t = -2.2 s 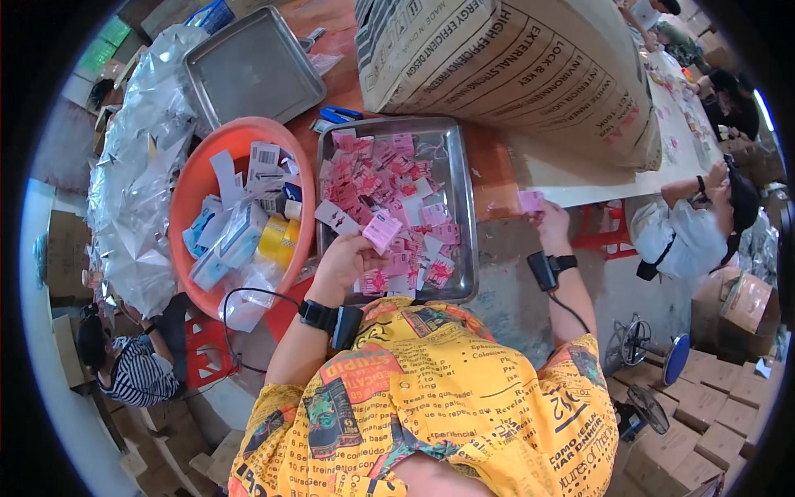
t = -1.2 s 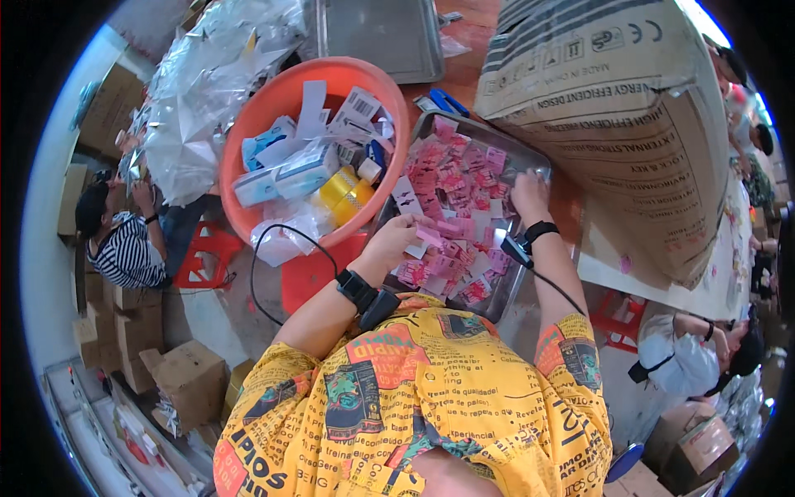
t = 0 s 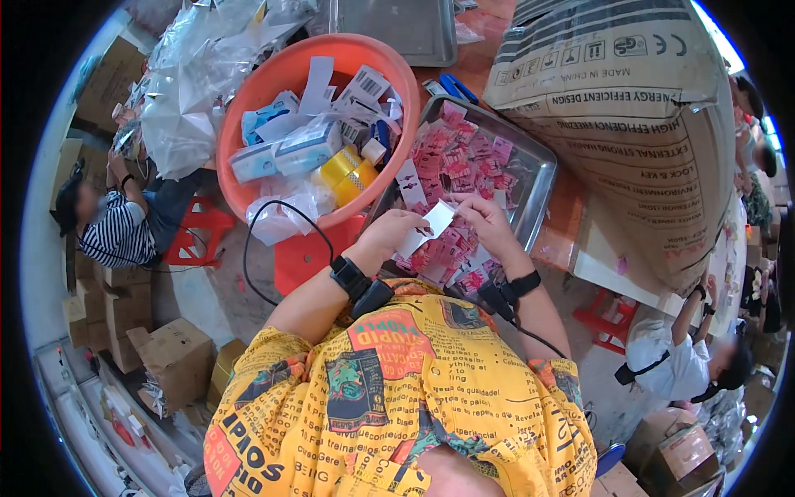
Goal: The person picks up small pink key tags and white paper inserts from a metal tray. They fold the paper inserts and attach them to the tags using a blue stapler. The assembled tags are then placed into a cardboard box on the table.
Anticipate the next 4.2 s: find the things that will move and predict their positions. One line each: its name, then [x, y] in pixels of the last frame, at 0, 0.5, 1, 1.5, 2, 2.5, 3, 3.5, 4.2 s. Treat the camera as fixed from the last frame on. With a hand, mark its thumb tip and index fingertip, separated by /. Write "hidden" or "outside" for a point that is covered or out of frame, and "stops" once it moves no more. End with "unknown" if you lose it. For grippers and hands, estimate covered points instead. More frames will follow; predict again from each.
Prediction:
pink folding card tag with white inside: [429, 226] [435, 236] [455, 215] [445, 206] [471, 192] [467, 188] [472, 185] [479, 184] [467, 185]
left hand: [428, 221]/[432, 229] [439, 228]/[440, 237] [453, 211]/[458, 215] [443, 200]/[449, 203] [446, 189]/[460, 205] [453, 198]/[460, 205] [449, 194]/[454, 191] [460, 212]/[460, 208] [458, 189]/[466, 187]
right hand: [460, 211]/[458, 215] [462, 225]/[463, 218] [466, 224]/[475, 173] [472, 229]/[465, 207] [478, 206]/[484, 201] [475, 206]/[474, 179] [485, 194]/[484, 191] [496, 188]/[492, 194] [484, 193]/[479, 187]

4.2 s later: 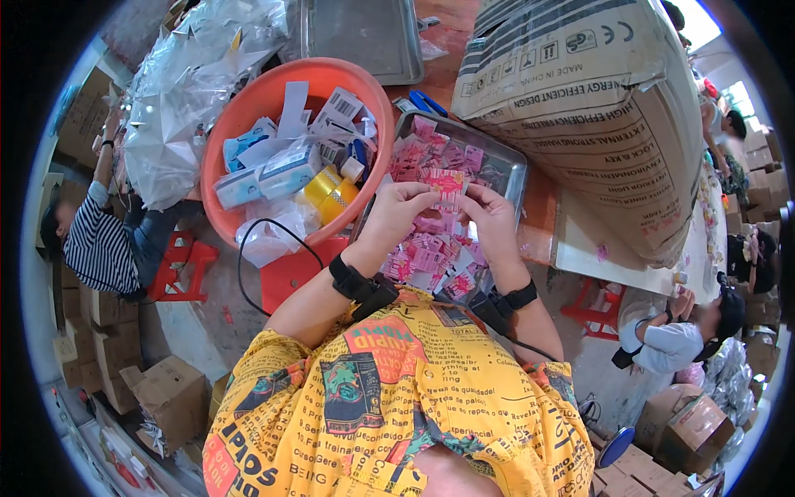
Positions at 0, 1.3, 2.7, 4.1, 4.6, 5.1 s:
pink folding card tag with white inside: [445, 190] [439, 191] [435, 209] [432, 230] [427, 229] [422, 230]
left hand: [436, 195]/[443, 193] [433, 193]/[436, 194] [429, 204]/[429, 209] [435, 209]/[436, 217] [427, 211]/[428, 219] [422, 211]/[425, 218]
right hand: [461, 196]/[456, 191] [449, 205]/[448, 191] [449, 207]/[447, 196] [448, 226]/[449, 226] [584, 260]/[584, 259] [595, 257]/[602, 254]

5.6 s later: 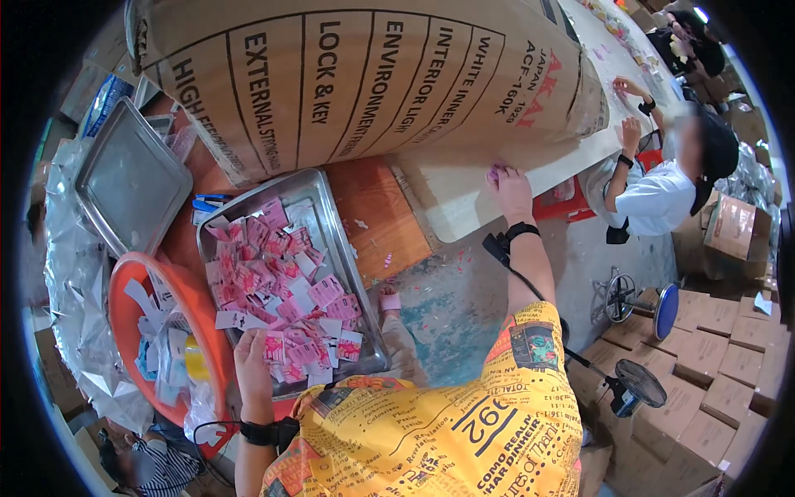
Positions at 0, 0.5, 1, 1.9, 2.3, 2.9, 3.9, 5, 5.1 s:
pink folding card tag with white inside: [273, 347] [274, 347] [272, 350] [272, 352] [272, 352] [273, 357] [261, 349] [258, 362] [258, 361]
pink assembled hang tag: [496, 175] [480, 169] [451, 167] [437, 176] [435, 181] [426, 184] [453, 164] stops
left hand: [260, 332]/[267, 335] [258, 335]/[266, 333] [257, 337]/[263, 339] [256, 339]/[263, 341] [257, 340]/[264, 343] [258, 348]/[262, 346] [248, 351]/[251, 341] [249, 372]/[244, 368] [250, 373]/[244, 369]
right hand: [492, 176]/[500, 172] [497, 175]/[493, 169] [474, 181]/[478, 176] [456, 197]/[458, 195] [454, 197]/[457, 196] [448, 194]/[449, 189] [268, 337]/[269, 338] [260, 342]/[262, 345] [261, 342]/[262, 345]

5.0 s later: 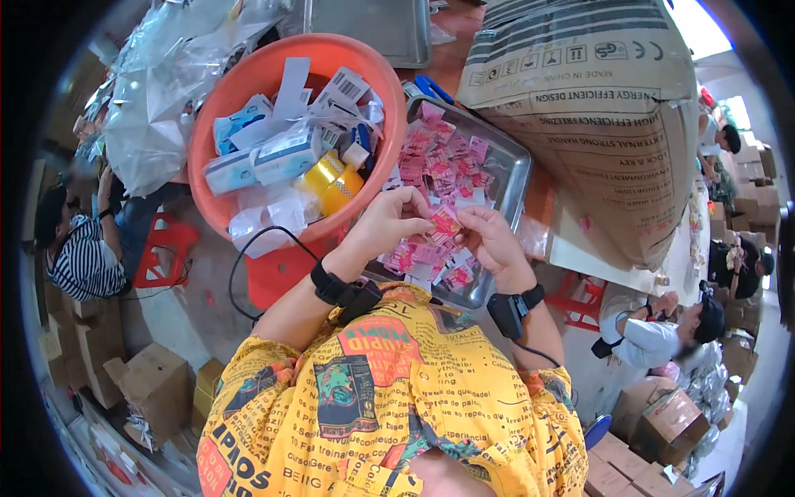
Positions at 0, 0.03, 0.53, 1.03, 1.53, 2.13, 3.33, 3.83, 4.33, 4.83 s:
pink folding card tag with white inside: [443, 225] [445, 224] [447, 230] [438, 229] [441, 228] [435, 215] [361, 215] [345, 209] [363, 209] [361, 210]
small blue stapler: hidden hidden hidden hidden hidden hidden hidden hidden [371, 125] [368, 144]
long white paper strip: hidden hidden hidden hidden hidden [259, 128] [259, 128] [294, 105] [317, 109] [317, 109]
left hand: [433, 225]/[426, 218] [433, 226]/[426, 219] [439, 223]/[438, 215] [435, 218]/[438, 211] [436, 219]/[436, 216] [430, 206]/[434, 207] [352, 201]/[358, 202] [335, 198]/[343, 196] [354, 190]/[362, 191] [352, 203]/[357, 204]
right hand: [463, 214]/[456, 217] [463, 214]/[456, 217] [462, 221]/[459, 222] [452, 228]/[451, 224] [453, 228]/[453, 224] [422, 235]/[419, 234] [370, 140]/[363, 140] [364, 133]/[368, 131] [389, 136]/[385, 118] [442, 82]/[448, 75]

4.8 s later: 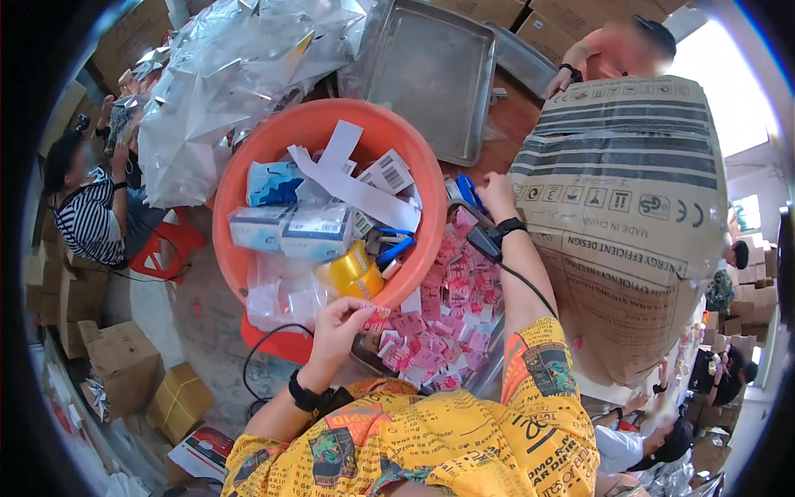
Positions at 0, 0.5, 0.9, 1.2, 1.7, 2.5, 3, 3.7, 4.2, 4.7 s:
pink folding card tag with white inside: [374, 318] [394, 311] [444, 318] [433, 350] [432, 350] [435, 367] stops
large blue stapler: [470, 193] [494, 174] [485, 263] [469, 327] [476, 347] [466, 373] stops
left hand: [367, 310]/[371, 311] [388, 301]/[392, 302] [440, 310]/[444, 308] [439, 341]/[440, 341] [435, 346]/[436, 344] [435, 361]/[456, 352] [435, 361]/[454, 353] stops
right hand: [478, 184]/[485, 178] [492, 178]/[497, 175] [501, 274]/[502, 245] [479, 348]/[483, 315] [475, 372]/[474, 342] [461, 399]/[469, 364] [459, 397]/[466, 365] [458, 391]/[457, 366] [462, 378]/[452, 366] [461, 378]/[452, 368]

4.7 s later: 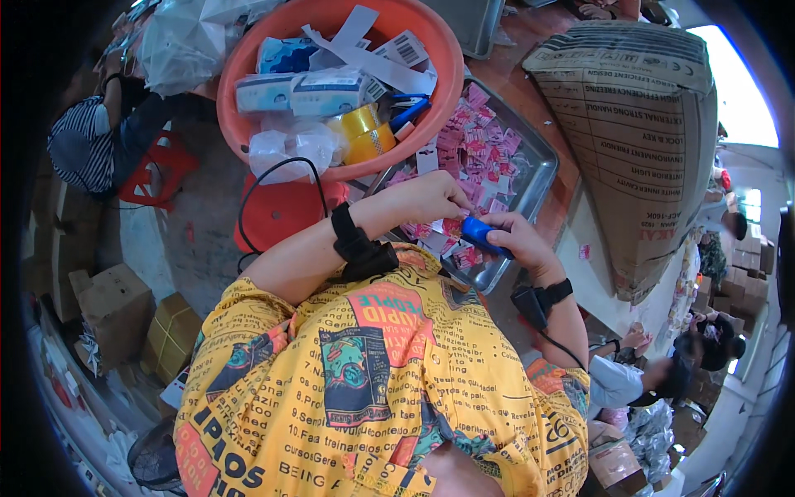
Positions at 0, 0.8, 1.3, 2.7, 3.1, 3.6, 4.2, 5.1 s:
pink folding card tag with white inside: [453, 225] [456, 222] [451, 227] [471, 228] [463, 231] [457, 212] [474, 213] [460, 192]
large blue stapler: [484, 236] [485, 236] [475, 240] [486, 243] [476, 244] [513, 222] [536, 223] [527, 223]
left hand: [461, 219]/[470, 211] [465, 253]/[467, 214] [456, 252]/[465, 224] [478, 254]/[491, 219] [472, 252]/[477, 227] [465, 221]/[463, 211] [467, 215]/[478, 208] [461, 196]/[463, 194]
right hand: [486, 236]/[473, 232] [484, 253]/[485, 225] [481, 260]/[487, 233] [495, 260]/[504, 231] [487, 263]/[498, 238] [521, 236]/[525, 221] [543, 216]/[543, 222] [582, 261]/[585, 263]

